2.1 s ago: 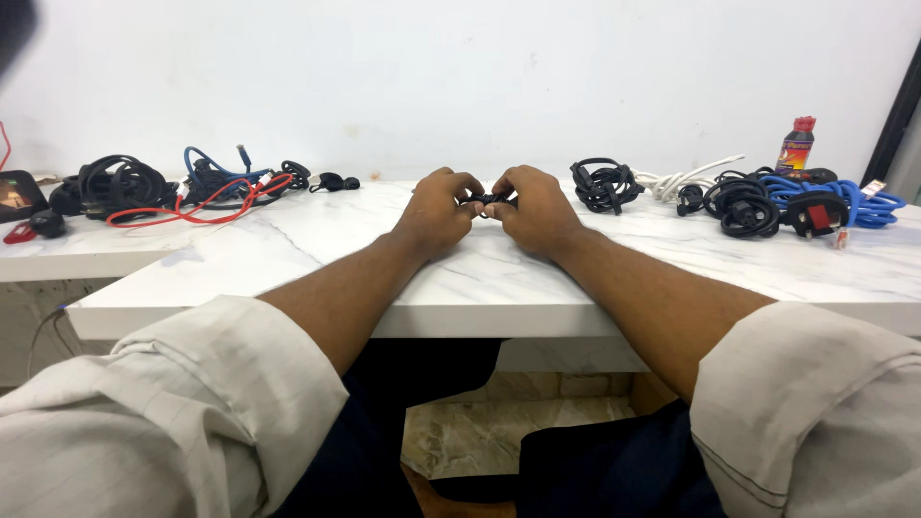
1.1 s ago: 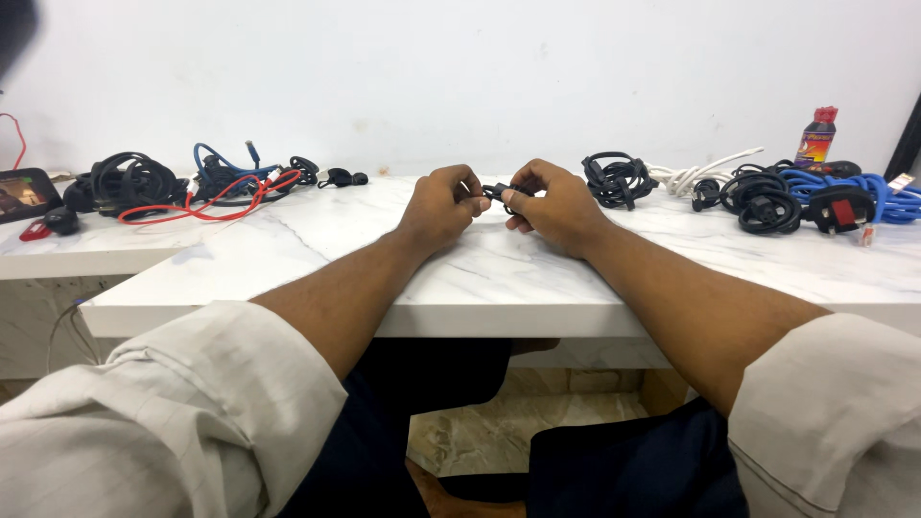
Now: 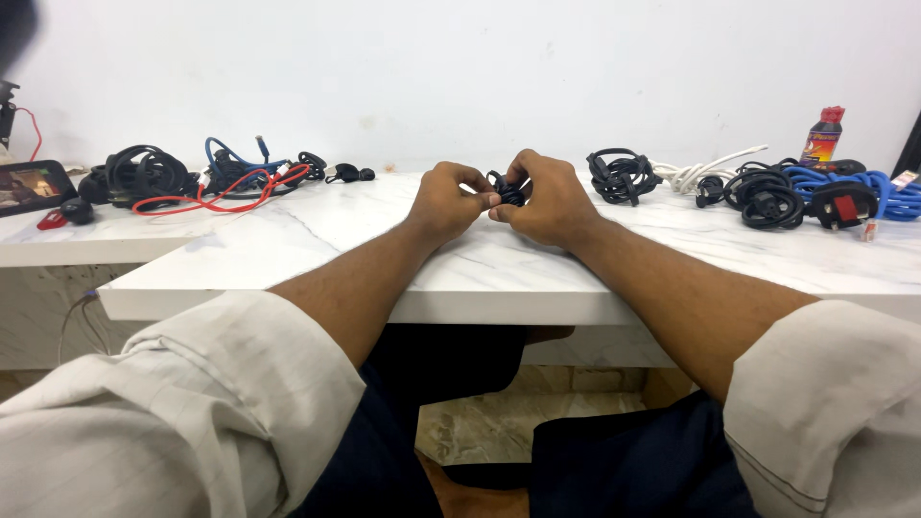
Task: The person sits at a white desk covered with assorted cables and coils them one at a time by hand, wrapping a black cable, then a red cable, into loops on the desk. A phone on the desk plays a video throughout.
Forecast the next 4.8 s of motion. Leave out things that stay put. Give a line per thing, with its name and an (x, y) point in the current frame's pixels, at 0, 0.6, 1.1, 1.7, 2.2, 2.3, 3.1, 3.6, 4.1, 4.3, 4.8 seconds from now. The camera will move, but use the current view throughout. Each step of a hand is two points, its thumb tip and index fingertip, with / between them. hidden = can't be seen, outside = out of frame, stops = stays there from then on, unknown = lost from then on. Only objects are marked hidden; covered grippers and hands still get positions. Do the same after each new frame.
thin black cable with inline module: (507, 191) (491, 206) (491, 202) (485, 205) (487, 211) (488, 212) (486, 213) (474, 198) (489, 197) (482, 186) (492, 200)
thick coiled black cable: (622, 176) (622, 176) (622, 176) (622, 176) (632, 160) (649, 162) (791, 137) (840, 154) stops
left hand: (494, 199)/(486, 197) (481, 183)/(482, 188) (485, 181)/(483, 175) (473, 184)/(472, 188) (471, 191)/(473, 196) (472, 190)/(473, 197) (471, 192)/(472, 199) (457, 175)/(459, 171) (476, 182)/(487, 164) (472, 179)/(480, 173) (486, 196)/(484, 181)
right hand: (492, 213)/(513, 184) (498, 194)/(505, 182) (490, 189)/(503, 179) (501, 187)/(500, 185) (622, 203)/(607, 175) (634, 205)/(629, 166) (762, 155)/(795, 170) (475, 188)/(479, 188) (484, 199)/(493, 173) (487, 189)/(496, 182) (499, 193)/(503, 162)

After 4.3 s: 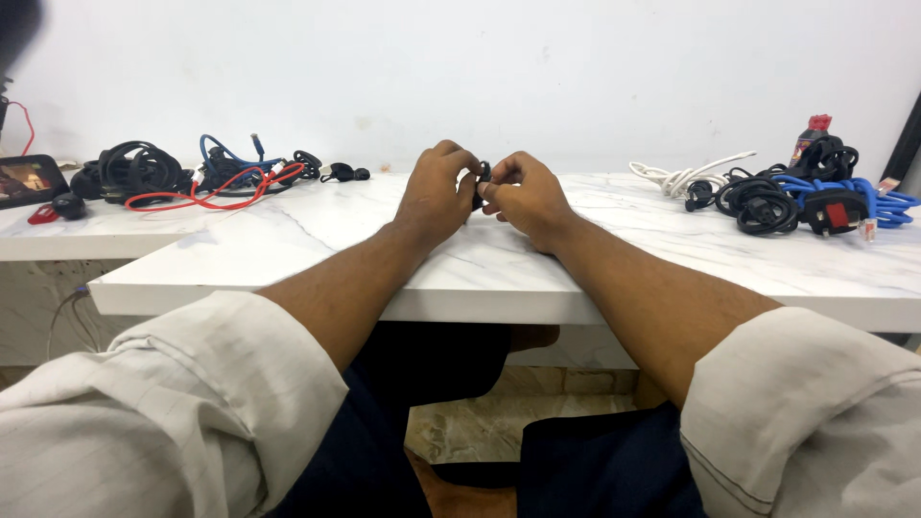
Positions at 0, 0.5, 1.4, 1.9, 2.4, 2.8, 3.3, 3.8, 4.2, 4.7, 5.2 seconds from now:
thin black cable with inline module: (479, 186) (489, 200) (487, 194) (492, 194) (495, 194) (489, 189) (490, 193) (479, 191) (486, 185) (460, 182) (464, 183)
left hand: (469, 178)/(477, 173) (483, 195)/(481, 180) (482, 201)/(476, 190) (489, 191)/(480, 193) (493, 195)/(486, 195) (487, 179)/(485, 184) (485, 190)/(481, 181) (471, 182)/(477, 185) (474, 181)/(478, 182) (456, 194)/(474, 182) (474, 195)/(476, 183)
right hand: (483, 189)/(493, 182) (496, 193)/(500, 162) (493, 178)/(503, 190) (500, 173)/(515, 195) (498, 177)/(501, 187) (499, 171)/(513, 191) (494, 183)/(498, 202) (488, 198)/(490, 209) (483, 194)/(488, 195) (471, 187)/(477, 194) (479, 181)/(487, 197)

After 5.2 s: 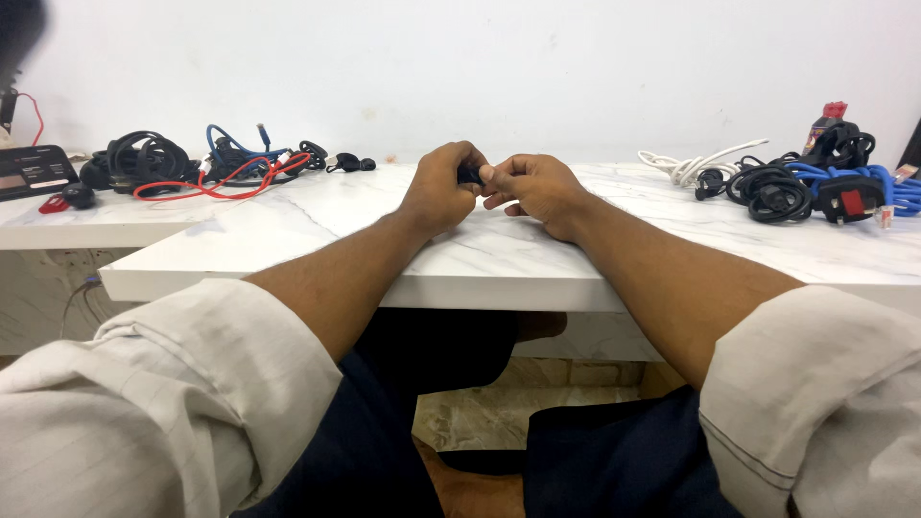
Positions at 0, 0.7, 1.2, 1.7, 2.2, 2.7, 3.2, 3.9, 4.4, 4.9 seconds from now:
thin black cable with inline module: (469, 173) (472, 168) (474, 172) (471, 171) (471, 176) (474, 182) (470, 167) (474, 198) (462, 199) (464, 199)
left hand: (478, 185)/(480, 173) (485, 176)/(480, 161) (487, 185)/(479, 166) (491, 177)/(480, 171) (491, 184)/(478, 174) (489, 196)/(477, 187) (486, 172)/(480, 169) (500, 168)/(484, 182) (490, 165)/(484, 169) (492, 176)/(487, 167)
right hand: (483, 170)/(491, 187) (488, 156)/(490, 169) (492, 176)/(499, 175) (488, 171)/(484, 172) (491, 182)/(492, 184) (488, 194)/(495, 190) (491, 171)/(492, 175) (494, 193)/(493, 185) (488, 172)/(485, 179) (492, 160)/(485, 176)

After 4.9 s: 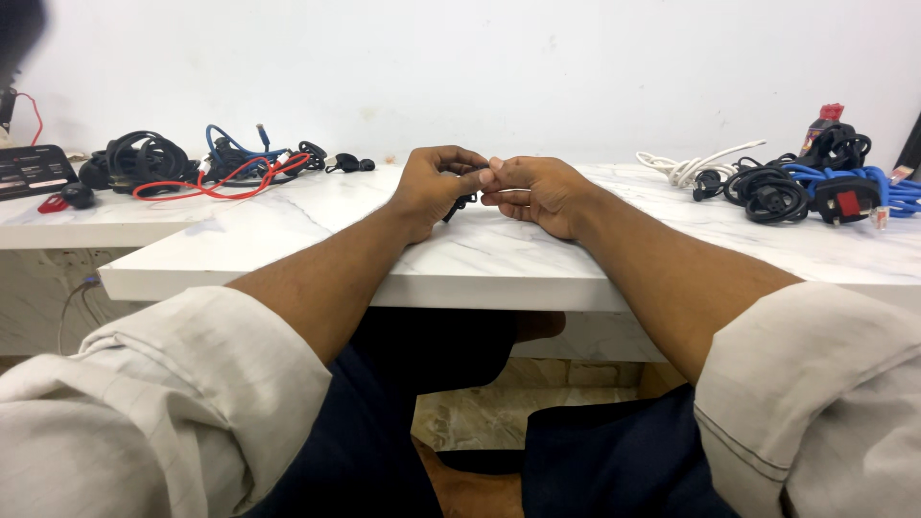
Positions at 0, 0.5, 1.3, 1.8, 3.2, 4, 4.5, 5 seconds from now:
thin black cable with inline module: (463, 200) (474, 173) (469, 203) (466, 204) (477, 195) (477, 213) (501, 193) (505, 194)
left hand: (491, 177)/(486, 169) (486, 186)/(482, 169) (473, 167)/(480, 173) (472, 177)/(476, 185) (471, 179)/(469, 186) (503, 190)/(472, 199) (497, 192)/(489, 200) (484, 191)/(486, 186)
right hand: (491, 161)/(484, 177) (493, 174)/(488, 175) (499, 189)/(494, 167) (496, 186)/(484, 179) (488, 192)/(483, 183) (499, 188)/(488, 185) (520, 182)/(511, 189) (537, 181)/(528, 189)

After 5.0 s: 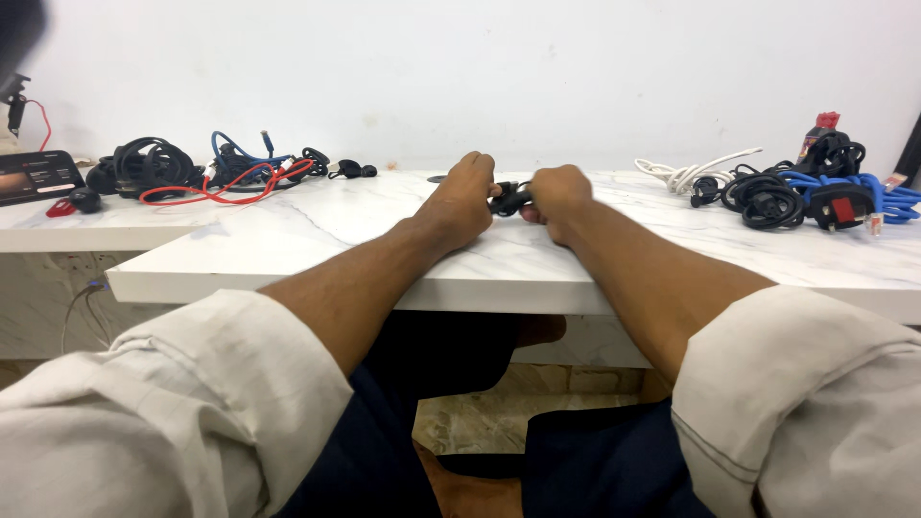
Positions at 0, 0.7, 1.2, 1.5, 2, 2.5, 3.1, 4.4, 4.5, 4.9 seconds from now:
thin black cable with inline module: (507, 199) (487, 188) (495, 185) (492, 178) (484, 188) (495, 176) (491, 176) (497, 178) (506, 168) (495, 174)
left hand: (486, 196)/(488, 191) (473, 165)/(461, 187) (473, 190)/(464, 172) (428, 191)/(429, 177) (495, 205)/(490, 182) (457, 192)/(480, 170) (449, 195)/(464, 182) (434, 200)/(439, 202) (438, 200)/(442, 199) (497, 198)/(473, 191)
right hand: (538, 186)/(529, 194) (508, 182)/(498, 175) (523, 179)/(519, 174) (530, 181)/(511, 166) (499, 181)/(506, 176) (515, 172)/(512, 171) (511, 178)/(510, 173) (520, 166)/(517, 168) (530, 153)/(525, 160) (507, 168)/(509, 170)

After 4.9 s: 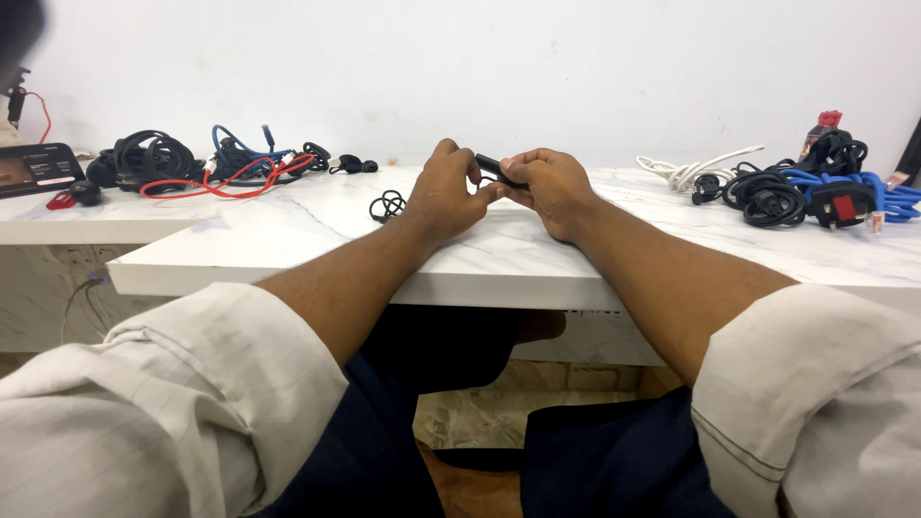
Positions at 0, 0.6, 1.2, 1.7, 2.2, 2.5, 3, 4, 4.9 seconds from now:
thin black cable with inline module: (494, 170) (476, 175) (491, 185) (495, 179) (500, 169) (491, 185) (492, 188) (494, 195) (487, 197)
left hand: (495, 194)/(472, 187) (427, 181)/(424, 170) (475, 207)/(492, 176) (478, 171)/(489, 169) (446, 199)/(456, 189) (494, 205)/(495, 169) (478, 182)/(458, 190) (497, 207)/(496, 193) (467, 207)/(481, 194)
right hand: (506, 163)/(507, 165) (496, 159)/(494, 170) (500, 170)/(504, 176) (507, 161)/(508, 175) (526, 156)/(527, 164) (506, 176)/(506, 174) (512, 181)/(511, 176) (509, 192)/(505, 184) (501, 204)/(505, 194)

